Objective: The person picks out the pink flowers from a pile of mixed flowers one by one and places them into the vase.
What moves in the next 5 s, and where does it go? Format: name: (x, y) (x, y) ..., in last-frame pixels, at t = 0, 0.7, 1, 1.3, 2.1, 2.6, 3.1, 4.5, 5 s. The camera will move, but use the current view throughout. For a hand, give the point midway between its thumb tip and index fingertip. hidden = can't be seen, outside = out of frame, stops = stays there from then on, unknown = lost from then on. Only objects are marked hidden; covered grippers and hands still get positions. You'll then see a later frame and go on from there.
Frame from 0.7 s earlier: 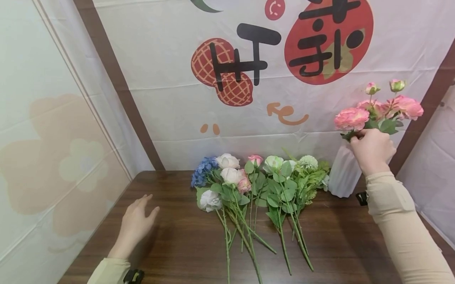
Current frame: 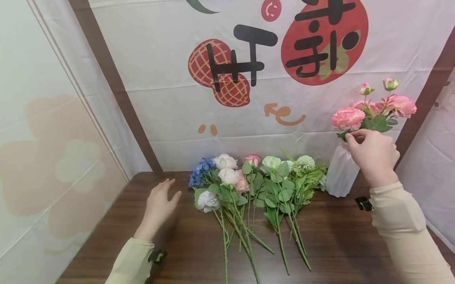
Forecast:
pink rose stem: (252, 174) (252, 174) (252, 174) (252, 174) (252, 174) (252, 172) (251, 171) (252, 168) (253, 164)
left hand: (168, 185) (195, 173) (210, 168) (219, 167) (241, 164) (246, 170) (248, 175) (244, 168) (244, 163)
right hand: (339, 134) (315, 143) (303, 152) (295, 156) (287, 159) (286, 159) (285, 160) (283, 163) (283, 163)

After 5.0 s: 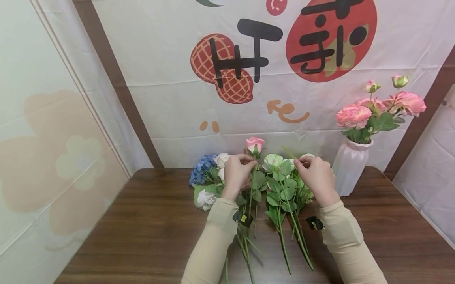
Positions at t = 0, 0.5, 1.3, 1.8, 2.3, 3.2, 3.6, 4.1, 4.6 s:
pink rose stem: (255, 162) (256, 159) (252, 150) (250, 146) (249, 145) (254, 145) (257, 147) (260, 148) (263, 146)
left hand: (246, 160) (247, 156) (242, 147) (235, 140) (233, 139) (243, 143) (245, 145) stops
right hand: (286, 161) (283, 162) (274, 156) (266, 151) (255, 152) (254, 154) (256, 155) (257, 156) (260, 154)

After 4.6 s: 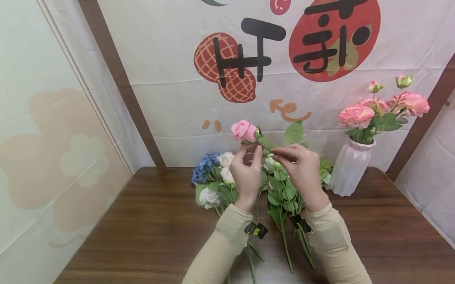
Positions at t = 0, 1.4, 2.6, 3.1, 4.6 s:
pink rose stem: (266, 145) (303, 120) (308, 104) (323, 100) (349, 102)
left hand: (251, 145) (211, 161) (184, 174) (178, 173) (167, 174)
right hand: (263, 153) (300, 123) (304, 106) (318, 104) (341, 108)

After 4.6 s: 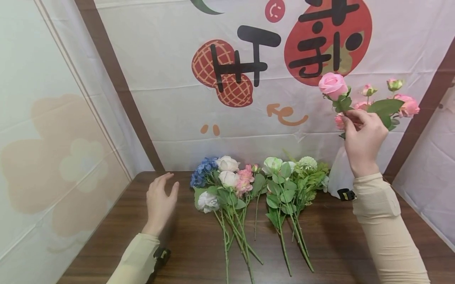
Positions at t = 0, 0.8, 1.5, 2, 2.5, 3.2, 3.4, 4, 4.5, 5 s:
pink rose stem: (343, 106) (354, 109) (362, 111) (362, 109) (359, 109) (370, 113) (368, 114) (355, 122) (351, 122) (349, 122)
left hand: (166, 179) (160, 184) (162, 187) (161, 189) (157, 189) stops
right hand: (336, 112) (344, 118) (350, 121) (350, 113) (350, 107) (364, 114) (362, 117) (349, 123) (345, 124) (342, 124)

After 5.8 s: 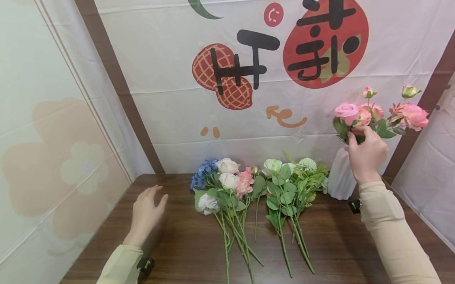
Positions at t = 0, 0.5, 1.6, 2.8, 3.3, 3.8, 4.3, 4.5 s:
left hand: (155, 191) (163, 189) (199, 176) (235, 194) (241, 203) stops
right hand: (343, 128) (349, 131) (314, 151) (301, 158) (296, 159) (281, 164) (274, 165) (273, 165)

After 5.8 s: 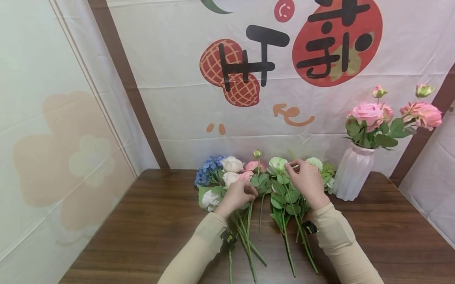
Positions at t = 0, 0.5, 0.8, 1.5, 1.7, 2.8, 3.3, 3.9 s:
pink peony stem with bud: (253, 177) (256, 174) (255, 171) (260, 171) (260, 169) (250, 155) (246, 156) (246, 159)
left hand: (246, 196) (245, 190) (245, 184) (243, 174) (243, 171) (240, 167) (242, 171) (244, 169)
right hand: (277, 166) (278, 165) (278, 165) (277, 166) (277, 166) (271, 167) (263, 169) (256, 173)

